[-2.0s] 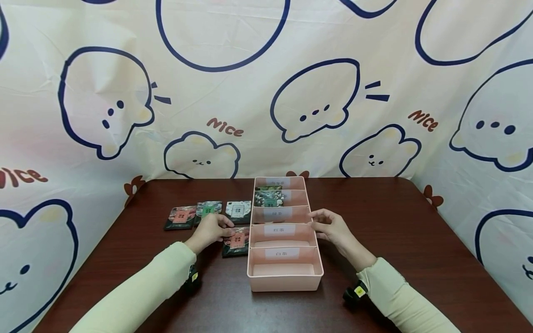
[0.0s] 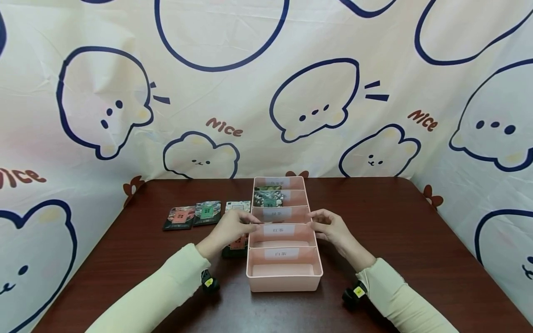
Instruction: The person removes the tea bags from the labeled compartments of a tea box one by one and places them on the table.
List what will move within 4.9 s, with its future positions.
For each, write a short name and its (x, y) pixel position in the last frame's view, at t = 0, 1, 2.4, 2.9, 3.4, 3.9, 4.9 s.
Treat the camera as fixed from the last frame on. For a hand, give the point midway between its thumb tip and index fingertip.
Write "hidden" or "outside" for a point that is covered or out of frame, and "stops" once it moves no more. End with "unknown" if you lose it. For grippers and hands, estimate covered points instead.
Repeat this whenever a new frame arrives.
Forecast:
red tea bag: hidden (256, 192) (209, 225) (203, 237) (204, 241) stops
left hand: (254, 226) (238, 186) (195, 212) (191, 223) (195, 230) (196, 233) (198, 234)

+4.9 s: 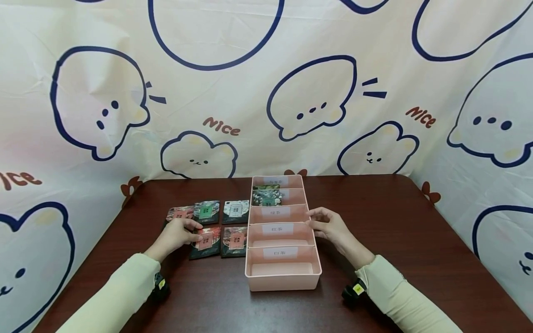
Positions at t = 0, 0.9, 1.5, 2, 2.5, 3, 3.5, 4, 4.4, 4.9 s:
left hand: (197, 234) (206, 201) (239, 184) (249, 187) (253, 192) (254, 192) (254, 193) (254, 194) (254, 192) (255, 187)

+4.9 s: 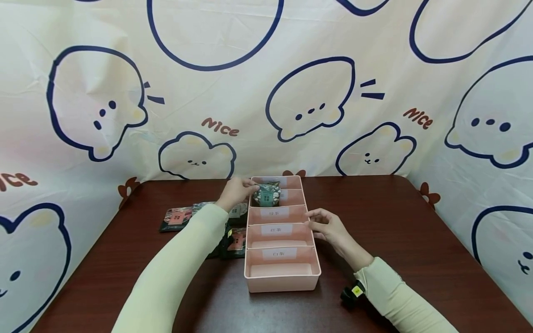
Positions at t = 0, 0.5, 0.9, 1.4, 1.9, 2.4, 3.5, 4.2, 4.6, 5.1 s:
teal floral tea bag: (266, 194) (265, 188) (259, 172) (245, 175) (217, 186) (185, 214) (166, 250) (168, 250) (168, 250) (166, 245)
left hand: (253, 187) (251, 177) (241, 161) (226, 160) (200, 171) (169, 197) (156, 234) (160, 237) (160, 237) (158, 221)

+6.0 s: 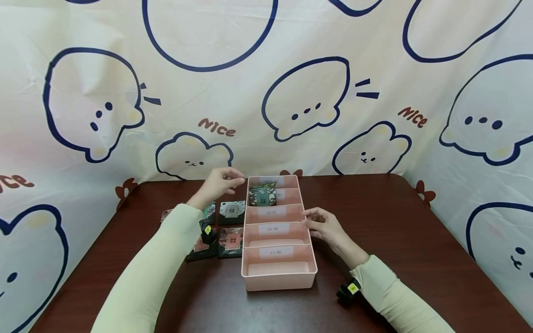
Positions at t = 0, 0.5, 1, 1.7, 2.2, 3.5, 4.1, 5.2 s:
teal floral tea bag: (262, 197) (262, 197) (262, 196) (262, 194) (261, 184) (223, 200) (217, 241) (224, 277)
left hand: (238, 179) (248, 188) (249, 192) (248, 186) (246, 174) (205, 186) (201, 225) (213, 257)

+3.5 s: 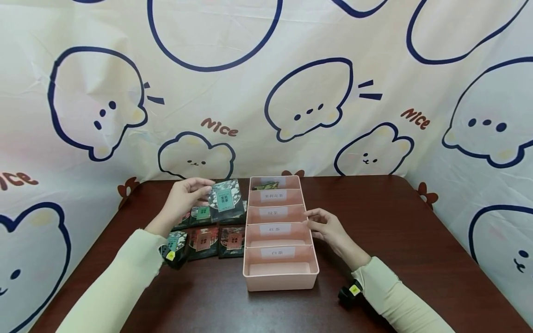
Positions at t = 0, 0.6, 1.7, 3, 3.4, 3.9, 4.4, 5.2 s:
teal floral tea bag: (226, 200) (219, 241) (226, 276) stops
left hand: (207, 186) (203, 224) (215, 257) (218, 266) (219, 266) (219, 265) (219, 267) (228, 195)

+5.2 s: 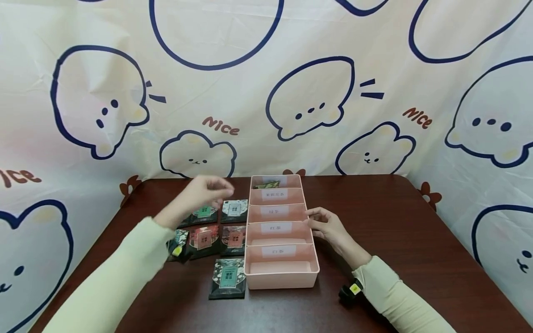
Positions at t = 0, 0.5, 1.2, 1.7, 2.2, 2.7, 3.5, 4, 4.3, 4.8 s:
green and yellow tea bag: (266, 185) (266, 185) (266, 185) (266, 183) (263, 173) (249, 163) (220, 212) (200, 254) (194, 269) (192, 278)
left hand: (229, 194) (248, 177) (253, 188) (251, 183) (246, 164) (231, 149) (202, 195) (187, 236) (181, 250) (181, 259)

